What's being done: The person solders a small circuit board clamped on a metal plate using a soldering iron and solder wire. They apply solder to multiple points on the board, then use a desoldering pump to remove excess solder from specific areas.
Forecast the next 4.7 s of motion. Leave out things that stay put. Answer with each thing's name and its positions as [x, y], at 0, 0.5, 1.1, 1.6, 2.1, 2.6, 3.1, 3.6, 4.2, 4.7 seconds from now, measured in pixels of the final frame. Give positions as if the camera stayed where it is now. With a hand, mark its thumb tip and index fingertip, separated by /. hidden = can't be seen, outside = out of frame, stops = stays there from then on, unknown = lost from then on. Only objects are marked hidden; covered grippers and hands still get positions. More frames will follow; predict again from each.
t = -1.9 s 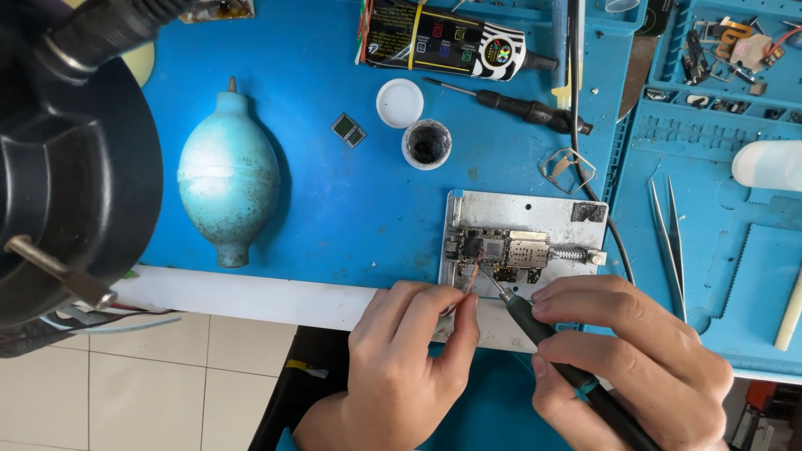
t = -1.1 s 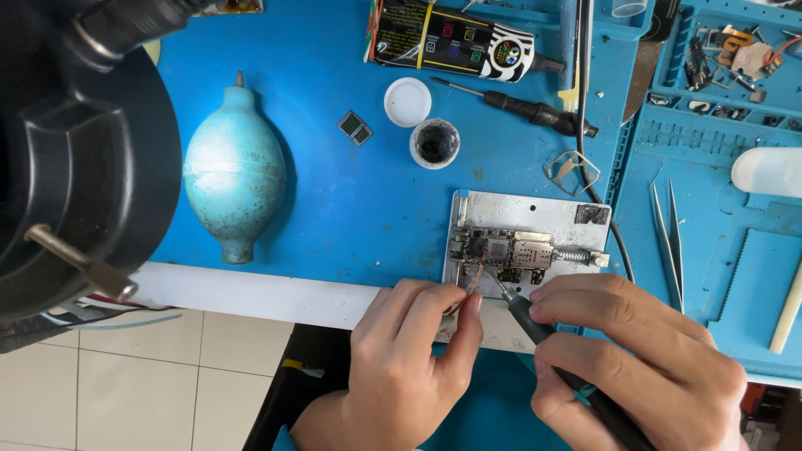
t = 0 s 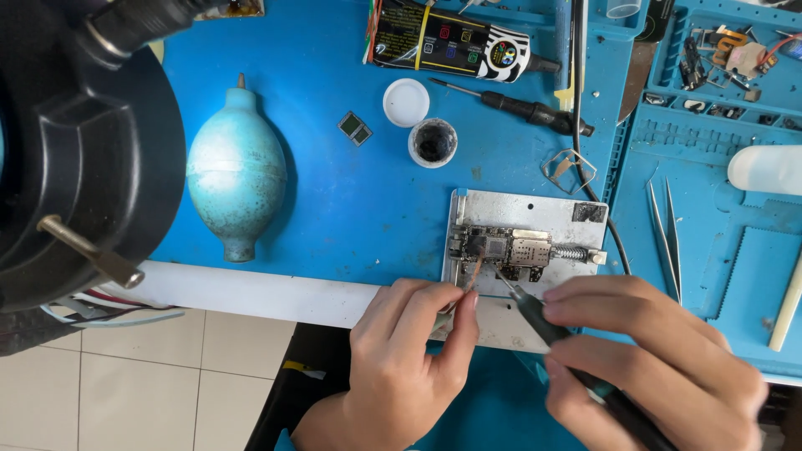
soldering iron with dark green grip: [579, 363] [612, 346] [670, 310] [663, 309] [649, 308] [654, 304] [655, 329] [637, 317] [627, 320] [637, 309]
spool of copper desoldering wick: [442, 321] [400, 306] [358, 235] [344, 198] [340, 190] stops
metal clamp plate with circuit board: [524, 247] [524, 247] [524, 247] [524, 247] [527, 248] [507, 271] [509, 250] [513, 235] [516, 223] [512, 208]
left hand: [475, 301]/[462, 295] [443, 283]/[426, 276] [383, 239]/[361, 214] [372, 229]/[364, 213] [446, 302]/[493, 205] [443, 302]/[444, 284] [485, 331]/[453, 312] [485, 320]/[465, 297] [469, 297]/[459, 289] [462, 294]/[435, 272]
right hand: [543, 362]/[549, 365] [577, 348]/[596, 335] [624, 295]/[668, 297] [602, 299]/[618, 299] [569, 324]/[613, 297] [571, 305]/[615, 282] [567, 354]/[621, 318] [559, 326]/[607, 311] [561, 308]/[603, 319] [576, 306]/[614, 309]

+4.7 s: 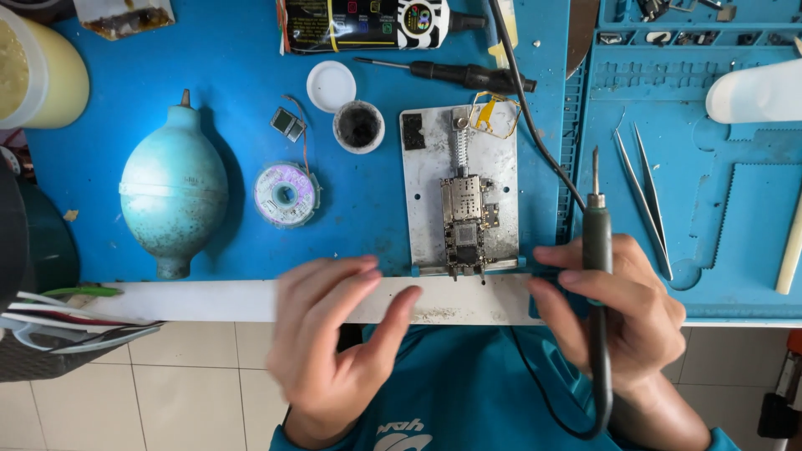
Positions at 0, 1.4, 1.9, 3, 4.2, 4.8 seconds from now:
soldering iron with dark green grip: [598, 278] [698, 282] [662, 282] [618, 257] stops
spool of copper desoldering wick: [286, 195] [391, 283] [388, 277] [380, 283] stops
left hand: [408, 285]/[371, 269] [417, 279]/[407, 253] [431, 263]/[419, 253] [425, 262]/[411, 265] stops
right hand: [537, 281]/[573, 281] [672, 297]/[721, 263] [630, 309]/[644, 271] [599, 280]/[607, 254] [602, 274]/[605, 241] [604, 271]/[607, 239]

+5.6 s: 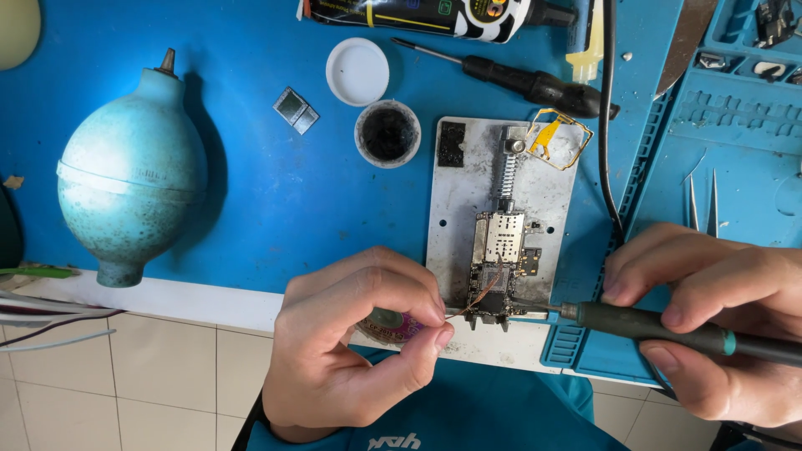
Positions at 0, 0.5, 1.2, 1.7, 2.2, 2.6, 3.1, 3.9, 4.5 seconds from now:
soldering iron with dark green grip: [680, 332] [682, 332] [684, 331] [684, 332] [727, 347] [720, 371] [680, 373] [670, 363] [674, 365]
spool of copper desoldering wick: [388, 323] [388, 323] [390, 324] [390, 325] [413, 346] hidden hidden hidden hidden
left hand: [449, 322]/[437, 322] [450, 323]/[438, 323] [450, 322]/[439, 325] [450, 323]/[439, 326] [464, 338]/[461, 338] [479, 352]/[478, 349] [490, 353]/[494, 340] [495, 359]/[493, 350] [491, 357]/[491, 349]
right hand: [652, 348]/[668, 319] [654, 350]/[669, 320] [655, 348]/[668, 316] [655, 347]/[668, 318] [709, 365]/[737, 338] [687, 389]/[724, 376] [633, 390]/[664, 373] [628, 377]/[654, 354] [632, 383]/[650, 358]

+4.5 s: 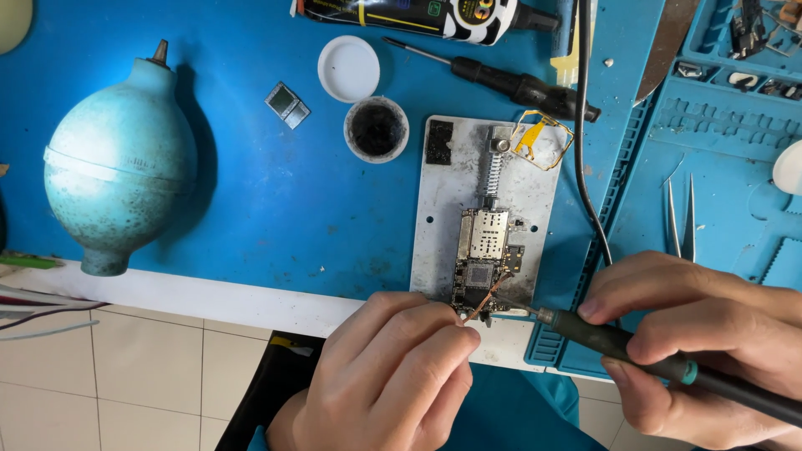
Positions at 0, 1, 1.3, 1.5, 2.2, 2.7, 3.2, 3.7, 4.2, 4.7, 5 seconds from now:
soldering iron with dark green grip: [652, 356] [663, 362] [671, 364] [663, 362] [681, 345] [726, 301] [762, 306] [652, 350] [605, 324] [599, 331] [597, 329]
spool of copper desoldering wick: hidden [423, 372] hidden hidden hidden [391, 335] [417, 324] [359, 281] [349, 278] [318, 276] [313, 277]
metal clamp plate with circuit board: [485, 218] [485, 218] [485, 218] [485, 218] [485, 218] [485, 218] [497, 245] [463, 226] stops
left hand: [476, 349]/[476, 340] [488, 378]/[493, 362] [481, 360]/[480, 356] [483, 359]/[484, 356] [449, 347]/[444, 346] [544, 325]/[436, 319] [498, 329]/[447, 356] [443, 344]/[331, 318] [384, 314]/[364, 256] [349, 298]/[326, 249] [343, 300]/[321, 253]
right hand: [612, 374]/[629, 349] [623, 383]/[643, 357] [635, 383]/[657, 358] [621, 382]/[644, 353] [655, 359]/[676, 330] [705, 309]/[731, 281] [737, 315]/[770, 284] [604, 366]/[626, 340] [561, 331]/[574, 310] [551, 344]/[564, 317] [550, 341]/[563, 315]

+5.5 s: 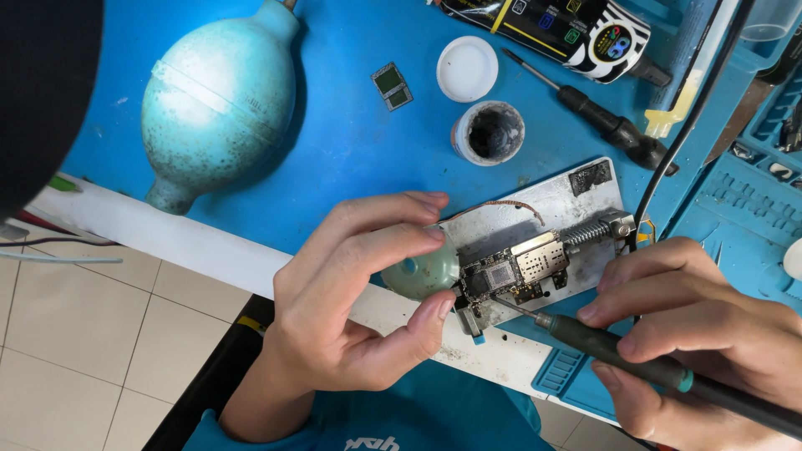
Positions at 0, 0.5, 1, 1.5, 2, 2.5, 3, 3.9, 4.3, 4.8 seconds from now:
soldering iron with dark green grip: [652, 366] [656, 366] [653, 365] [654, 368] [669, 368] [690, 399] [652, 420] [645, 412] [641, 407] [638, 406]
spool of copper desoldering wick: [420, 266] [419, 266] [417, 268] [414, 270] [401, 303] [437, 367] [434, 404] [422, 378] stops
left hand: [449, 293]/[435, 243] [447, 293]/[434, 242] [444, 294]/[431, 244] [443, 295]/[430, 245] [422, 333]/[416, 280] [484, 397]/[467, 342] [489, 419]/[449, 351] [445, 386]/[446, 338] [443, 382]/[445, 335] [436, 384]/[439, 337]
right hand: [601, 371]/[617, 342] [605, 370]/[623, 341] [601, 368]/[617, 340] [601, 370]/[618, 342] [620, 373]/[645, 348] [631, 402]/[667, 382] [587, 401]/[620, 400] [580, 397]/[603, 392] [572, 389]/[597, 381] [568, 387]/[594, 376]

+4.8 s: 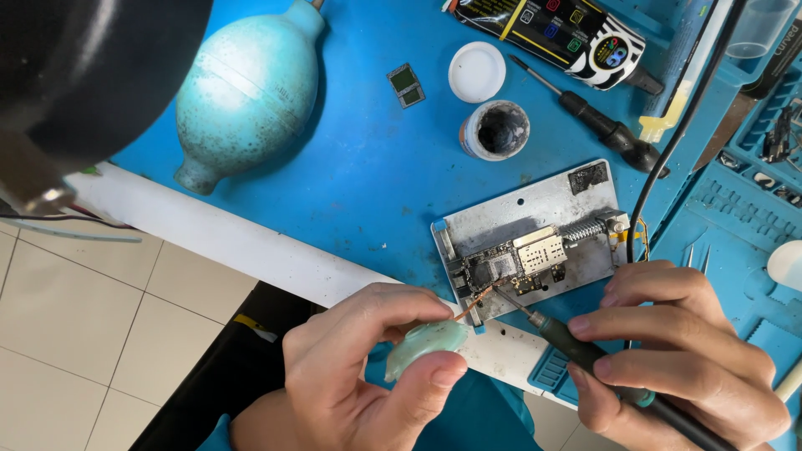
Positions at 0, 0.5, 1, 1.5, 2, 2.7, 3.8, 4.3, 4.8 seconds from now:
soldering iron with dark green grip: [632, 390] [639, 386] [640, 390] [644, 384] [647, 385] [658, 394] [650, 391] [650, 388] [645, 396]
spool of copper desoldering wick: [426, 348] [429, 354] [436, 364] [438, 374] [440, 381] [443, 386] stops
left hand: [447, 349]/[446, 316] [433, 356]/[453, 321] [430, 377]/[458, 325] [434, 384]/[462, 336] [445, 384]/[471, 346] [452, 388]/[470, 351] [457, 386]/[470, 349] [456, 388]/[470, 348] [457, 393]/[476, 353]
right hand: [566, 373]/[589, 363] [572, 375]/[590, 357] [578, 385]/[585, 361] [583, 378]/[584, 360] [585, 369]/[591, 363] [599, 385]/[613, 370] [588, 379]/[599, 365] [584, 379]/[595, 362] [578, 381]/[588, 369]

